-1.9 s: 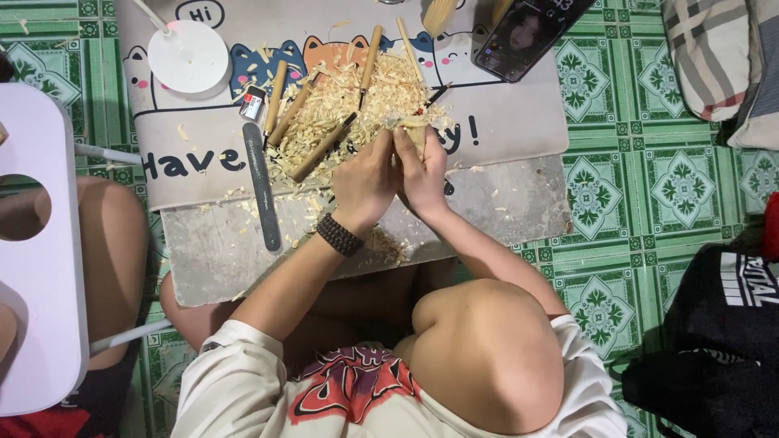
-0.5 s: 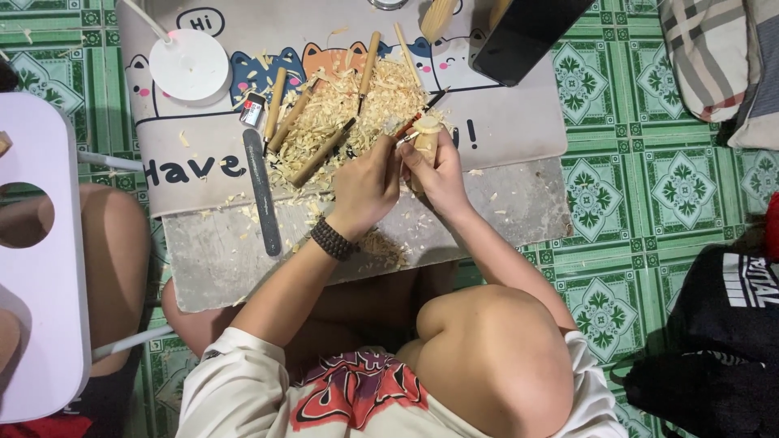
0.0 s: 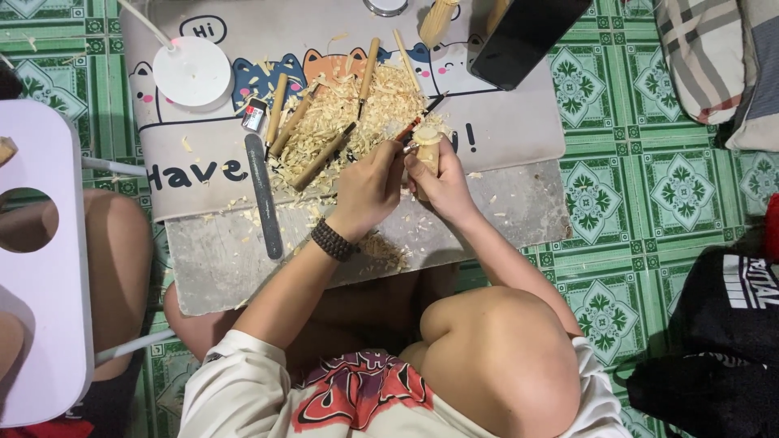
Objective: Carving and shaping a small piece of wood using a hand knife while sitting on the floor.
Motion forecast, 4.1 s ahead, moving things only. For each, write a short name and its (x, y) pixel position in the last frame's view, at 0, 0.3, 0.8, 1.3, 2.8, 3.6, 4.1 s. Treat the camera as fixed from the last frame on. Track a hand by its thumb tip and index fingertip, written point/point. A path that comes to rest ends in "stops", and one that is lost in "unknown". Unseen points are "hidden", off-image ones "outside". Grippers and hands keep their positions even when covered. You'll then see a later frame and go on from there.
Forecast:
left hand: (401, 161)/(402, 153) (405, 161)/(406, 155) (408, 163)/(409, 158) (406, 164)/(404, 162) (395, 168)/(395, 170) stops

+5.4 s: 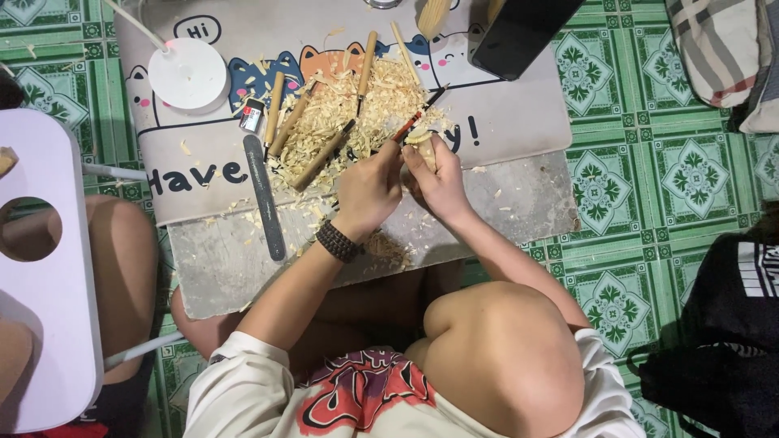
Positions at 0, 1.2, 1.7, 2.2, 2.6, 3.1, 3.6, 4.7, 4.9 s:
small carving knife: (400, 156) (405, 155) (404, 155) (401, 151) (401, 148) (383, 158) (382, 154) (404, 152) (405, 149)
left hand: (398, 161)/(394, 166) (404, 163)/(398, 168) (402, 161)/(395, 167) (397, 154)/(398, 163) (395, 155)/(400, 156) (399, 151)/(401, 143) (399, 149)/(395, 139) (407, 156)/(404, 156) (405, 156)/(401, 157)
right hand: (406, 149)/(409, 157) (411, 162)/(412, 150) (411, 161)/(412, 151) (420, 150)/(420, 146) (410, 157)/(423, 137) (408, 175)/(416, 148) (409, 171)/(415, 147) (428, 146)/(419, 132) (424, 153)/(418, 134)

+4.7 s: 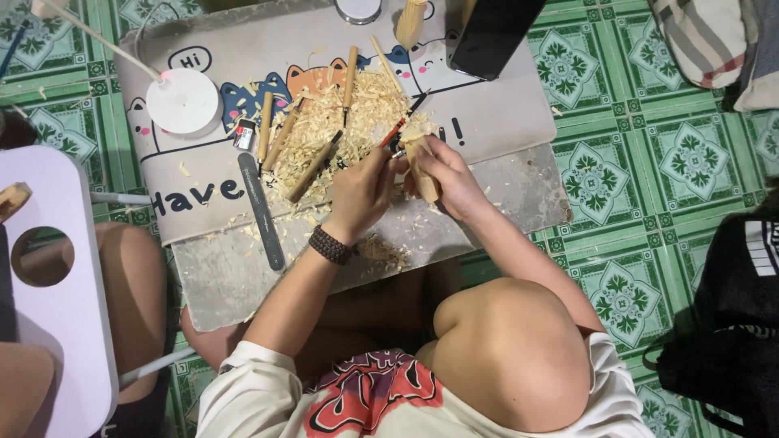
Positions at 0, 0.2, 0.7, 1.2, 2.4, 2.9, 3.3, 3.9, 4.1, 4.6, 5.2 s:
small pale wood piece: (421, 168) (417, 165) (416, 157) (411, 150) (406, 150) (405, 150) (405, 151) (411, 155) (411, 156) (409, 149) (408, 150)
left hand: (395, 163)/(393, 163) (394, 163)/(390, 164) (391, 165)/(387, 172) (389, 171)/(387, 170) (381, 169)/(382, 170) (378, 173)/(380, 170) (379, 175)/(381, 172) (387, 166)/(386, 168) stops
right hand: (418, 152)/(409, 139) (414, 159)/(407, 141) (398, 163)/(403, 151) (387, 156)/(401, 150) (387, 154)/(397, 157) (385, 153)/(394, 155) (382, 151)/(395, 159) (391, 155)/(402, 149) stops

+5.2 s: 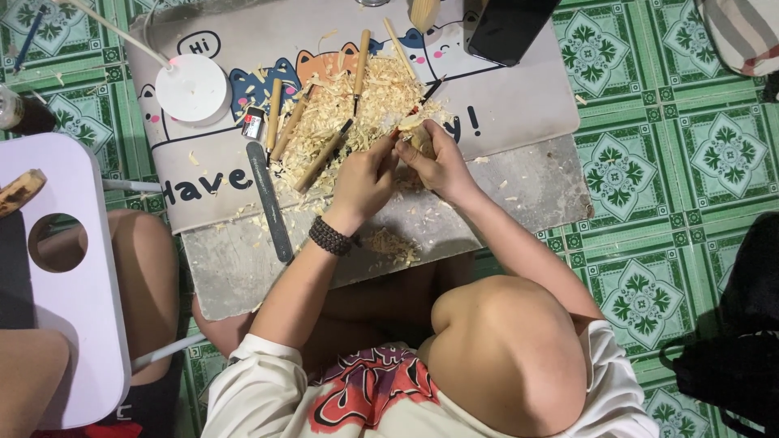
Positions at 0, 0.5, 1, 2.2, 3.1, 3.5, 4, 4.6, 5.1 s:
right hand: (397, 140)/(408, 133) (396, 139)/(406, 139) (395, 140)/(404, 139) (390, 138)/(402, 149) (396, 143)/(403, 143) (394, 137)/(401, 135) (404, 129)/(404, 126) (395, 140)/(402, 140) (392, 135)/(398, 135)

